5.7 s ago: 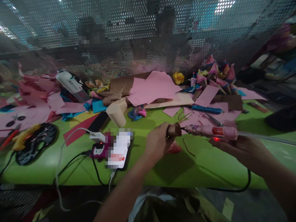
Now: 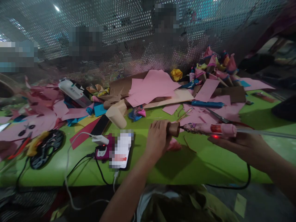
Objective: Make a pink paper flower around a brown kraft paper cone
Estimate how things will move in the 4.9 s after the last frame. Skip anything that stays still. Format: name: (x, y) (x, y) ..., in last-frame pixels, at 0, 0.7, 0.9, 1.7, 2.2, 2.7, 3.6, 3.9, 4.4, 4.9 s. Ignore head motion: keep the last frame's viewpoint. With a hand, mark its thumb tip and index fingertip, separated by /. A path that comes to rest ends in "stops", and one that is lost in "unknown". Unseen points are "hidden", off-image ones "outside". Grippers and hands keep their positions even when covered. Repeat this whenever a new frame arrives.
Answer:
brown kraft paper cone: (173, 129) (171, 127) (170, 126) (164, 121) (158, 119) (166, 125) (172, 124) (171, 124) (170, 125) (168, 126)
pink hot glue gun: (216, 129) (241, 123) (289, 108) (268, 119) (258, 125) stops
folded pink paper petals: (173, 145) (173, 145) (173, 145) (173, 145) (174, 133) (177, 124) (194, 118) (185, 118) (180, 121) (178, 123)
left hand: (168, 133)/(170, 126) (167, 132)/(169, 124) (170, 132)/(169, 122) (171, 126)/(165, 120) (167, 124)/(163, 118) (181, 130)/(173, 123) (177, 132)/(172, 120) (176, 131)/(173, 119) (177, 131)/(173, 120) (178, 132)/(174, 121)
right hand: (207, 138)/(207, 141) (229, 131)/(224, 134) (273, 110)/(273, 119) (234, 126)/(231, 121) (179, 137)/(180, 136) (178, 131)/(180, 128) (200, 108)/(204, 107) (189, 111)/(194, 110) (184, 113)/(189, 114) (182, 115)/(186, 117)

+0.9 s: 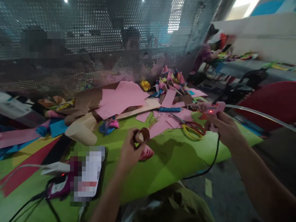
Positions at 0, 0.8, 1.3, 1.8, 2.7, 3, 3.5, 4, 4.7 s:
brown kraft paper cone: (142, 136) (136, 132) (130, 131) (138, 135) (144, 133) (143, 134) (142, 135) stops
pink hot glue gun: (212, 112) (205, 120) (201, 124) stops
folded pink paper petals: (146, 153) (146, 153) (145, 143) (147, 134) (158, 126) (151, 128) (148, 131) (146, 133) (148, 134)
left hand: (143, 142)/(141, 132) (143, 135)/(137, 131) (139, 134)/(136, 129) (151, 139)/(144, 133) (149, 141)/(143, 130) (147, 140)/(144, 129) (148, 140)/(144, 130) (149, 141)/(145, 130) (148, 143)/(145, 131)
right hand: (205, 114)/(207, 119) (188, 127)/(186, 124) (150, 146)/(152, 144) (148, 140)/(151, 137) (161, 117)/(165, 116) (154, 120)/(158, 119) (150, 122)/(155, 123) (148, 125)/(153, 126) (151, 126)/(153, 129)

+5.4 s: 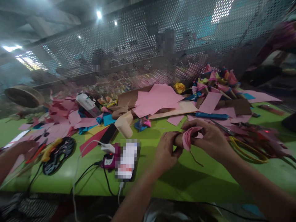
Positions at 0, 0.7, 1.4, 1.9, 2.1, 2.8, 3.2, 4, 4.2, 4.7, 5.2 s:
folded pink paper petals: (189, 138) (184, 133) (183, 133) (182, 134) stops
left hand: (180, 147)/(181, 135) (179, 144)/(177, 134) (182, 144)/(178, 134) (183, 145)/(180, 136) (183, 144)/(178, 135) (183, 145)/(178, 135) (184, 146)/(179, 136) (186, 151)/(182, 137) stops
right hand: (186, 138)/(183, 130) (185, 133)/(188, 126) (183, 135)/(183, 139) (187, 135)/(183, 139) (186, 138)/(183, 139) (186, 135)/(184, 138) (188, 136)/(184, 140) (187, 143)/(187, 144) (187, 141)/(185, 144) (185, 138)/(184, 137) (186, 139)/(187, 139)

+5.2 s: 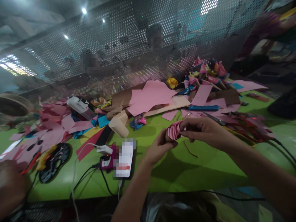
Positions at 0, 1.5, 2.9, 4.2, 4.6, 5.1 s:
left hand: (179, 145)/(175, 129) (180, 148)/(177, 132) (179, 143)/(174, 132) (180, 139)/(174, 130) (177, 137)/(176, 128) (177, 136)/(178, 128)
right hand: (178, 134)/(179, 134) (184, 139)/(181, 143) (186, 136)/(184, 135) (182, 134)/(178, 136) (179, 133)/(177, 137) (180, 132)/(180, 136)

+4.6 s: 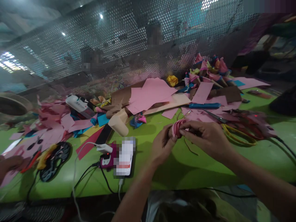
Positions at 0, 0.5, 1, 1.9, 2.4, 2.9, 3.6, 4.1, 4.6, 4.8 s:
left hand: (177, 135)/(176, 126) (177, 135)/(179, 126) (176, 133)/(178, 125) (176, 133)/(178, 128) (174, 132)/(178, 129) (173, 131)/(176, 128) (178, 139)/(177, 131) (180, 141)/(178, 131) (178, 135)/(177, 132) (177, 134)/(177, 131)
right hand: (180, 131)/(177, 135) (181, 130)/(180, 134) (180, 133)/(179, 135) (178, 136)/(177, 136) (182, 137)/(179, 140) (183, 139)/(181, 143) (180, 139)/(184, 137) (178, 139)/(184, 144) (179, 140)/(186, 147) (180, 142)/(186, 148)

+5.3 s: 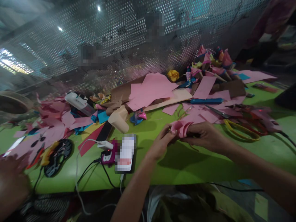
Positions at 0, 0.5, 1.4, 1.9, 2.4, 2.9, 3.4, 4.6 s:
left hand: (177, 130)/(177, 128) (177, 129)/(177, 126) (180, 136)/(175, 120) (184, 135)/(177, 120) (182, 133)/(176, 123) (182, 137)/(177, 123) (181, 134)/(179, 124) (176, 130)/(178, 124)
right hand: (179, 139)/(182, 143) (179, 138)/(181, 139) (183, 131)/(178, 132) (181, 129)/(180, 132) (181, 131)/(183, 135) (183, 133)/(182, 135) (182, 131)/(181, 133) (177, 130)/(179, 130)

